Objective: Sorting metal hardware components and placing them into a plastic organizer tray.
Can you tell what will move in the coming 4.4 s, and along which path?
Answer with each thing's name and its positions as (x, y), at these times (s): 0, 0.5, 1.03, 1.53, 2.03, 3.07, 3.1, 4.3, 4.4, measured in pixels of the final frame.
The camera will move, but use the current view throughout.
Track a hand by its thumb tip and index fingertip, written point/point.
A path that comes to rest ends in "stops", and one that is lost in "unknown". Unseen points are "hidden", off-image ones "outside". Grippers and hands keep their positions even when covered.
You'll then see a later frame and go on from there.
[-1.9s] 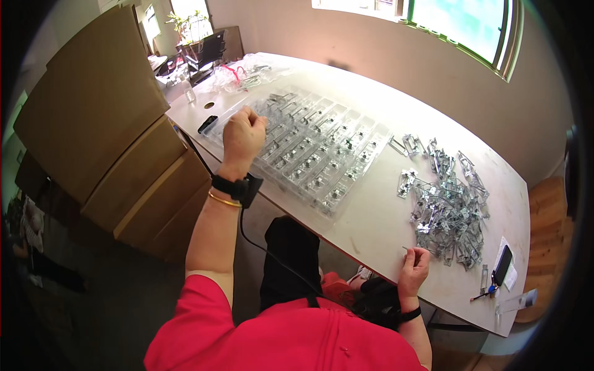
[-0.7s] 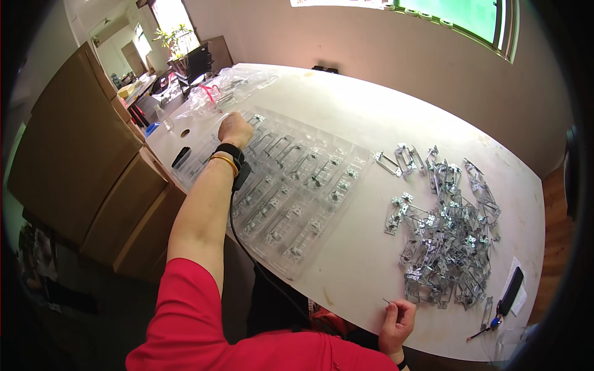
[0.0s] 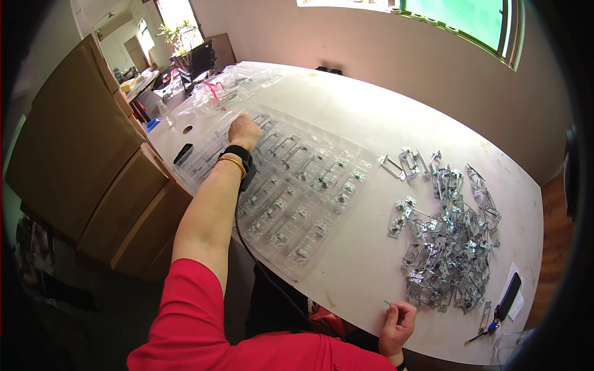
rectangular metal bracket: hidden hidden hidden hidden (410, 252) (396, 274) (390, 274) (357, 279) (356, 280)
left hand: (250, 127)/(247, 126) (261, 121)/(257, 115) (358, 273)/(362, 258) (389, 262)/(389, 245) (400, 270)/(406, 255) (380, 293)/(384, 285) (375, 292)/(379, 285) (360, 300)/(364, 295) (370, 302)/(373, 296)

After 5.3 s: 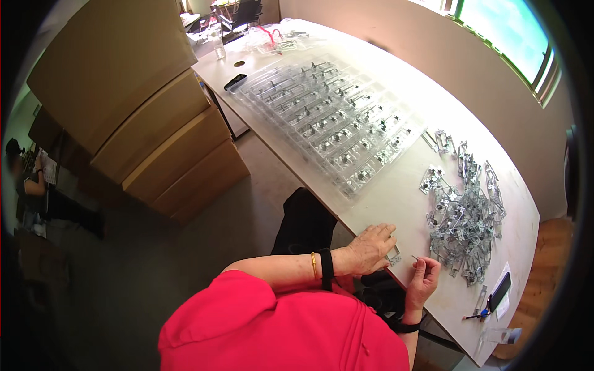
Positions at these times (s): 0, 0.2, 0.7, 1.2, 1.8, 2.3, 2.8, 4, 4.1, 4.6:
rectangular metal bracket: (389, 249) (389, 251) (385, 246) (388, 248) (390, 240) (389, 241) (388, 241) stops
thin metal pin: (415, 258) (416, 259) (413, 258) (408, 257) (409, 250) (408, 247) (405, 247) stops
left hand: (384, 260)/(393, 237) (381, 264)/(391, 240) (367, 250)/(380, 240) (381, 237)/(383, 234) (385, 228)/(385, 222) (384, 229)/(385, 224) (384, 229)/(384, 225) (382, 229)/(382, 226) (382, 228)/(382, 226) (383, 224)/(382, 221)
right hand: (421, 260)/(420, 260) (422, 262)/(422, 262) (419, 260)/(420, 260) (411, 260)/(416, 258) (413, 252)/(419, 244) (409, 249)/(416, 244) (407, 249)/(413, 247) (407, 250)/(412, 248) stops

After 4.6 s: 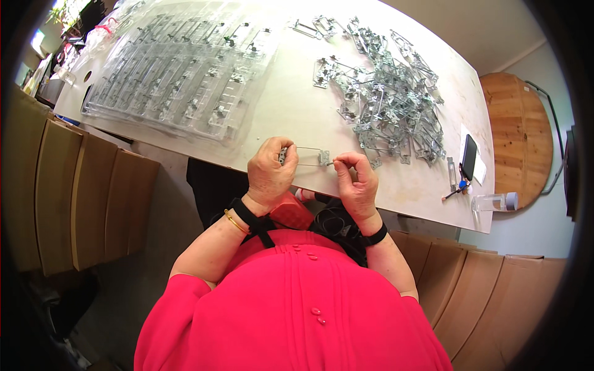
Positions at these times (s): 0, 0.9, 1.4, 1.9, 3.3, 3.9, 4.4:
rectangular metal bracket: (306, 157) (307, 157) (307, 157) (306, 156) (305, 147) (318, 157) (317, 163)
thin metal pin: (331, 163) (331, 162) (331, 163) (332, 163) (326, 164) (333, 158) (341, 152)
left hand: (292, 147)/(289, 144) (292, 148)/(290, 146) (293, 148)/(289, 147) (293, 147)/(289, 146) (299, 148)/(287, 128) (314, 166)/(308, 151) (306, 161)/(305, 157)
right hand: (334, 164)/(340, 160) (334, 163)/(338, 157) (333, 163)/(338, 158) (335, 163)/(339, 157) (331, 162)/(335, 158) (337, 157)/(341, 153) (346, 154)/(350, 150)

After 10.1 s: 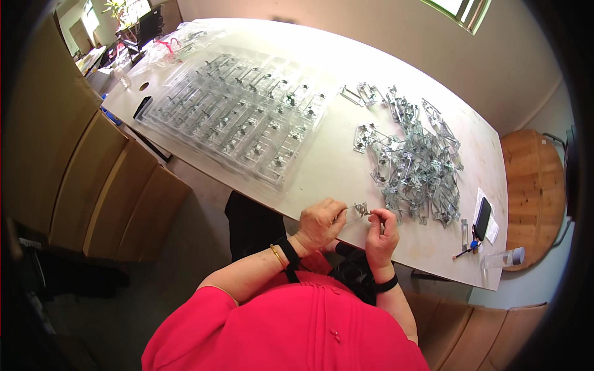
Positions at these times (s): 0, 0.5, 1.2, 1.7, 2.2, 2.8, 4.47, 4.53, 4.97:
rectangular metal bracket: (351, 214) (353, 213) (350, 200) (341, 205) (347, 210) (340, 205) (333, 198) stops
left hand: (344, 212)/(343, 209) (347, 212)/(343, 210) (346, 207)/(347, 206) (334, 211)/(338, 201) (353, 222)/(352, 211) (345, 221)/(344, 214) (333, 212)/(330, 208) (332, 212)/(328, 208) (330, 211)/(325, 208)

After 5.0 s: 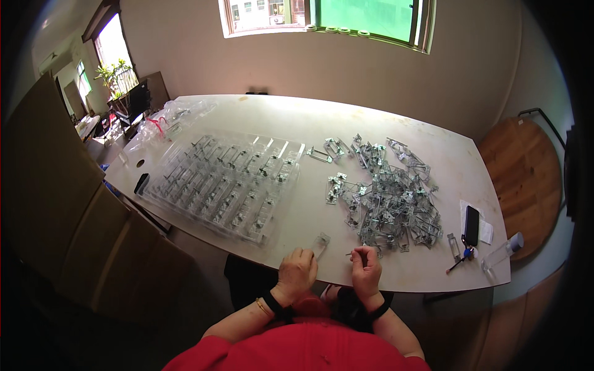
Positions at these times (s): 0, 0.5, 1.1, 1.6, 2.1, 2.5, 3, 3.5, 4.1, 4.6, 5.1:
rectangular metal bracket: (318, 248) (314, 248) (317, 248) (326, 253) (227, 169) (200, 143) (210, 141) (215, 144) hidden hidden hidden
left hand: (315, 260)/(310, 259) (310, 260)/(305, 252) (311, 259)/(307, 255) (318, 266)/(316, 262) (225, 186)/(225, 187) (195, 151)/(195, 150) (204, 149)/(203, 146) (208, 150)/(206, 147) (212, 148)/(210, 145) (283, 162)/(279, 147) (320, 233)/(318, 225)

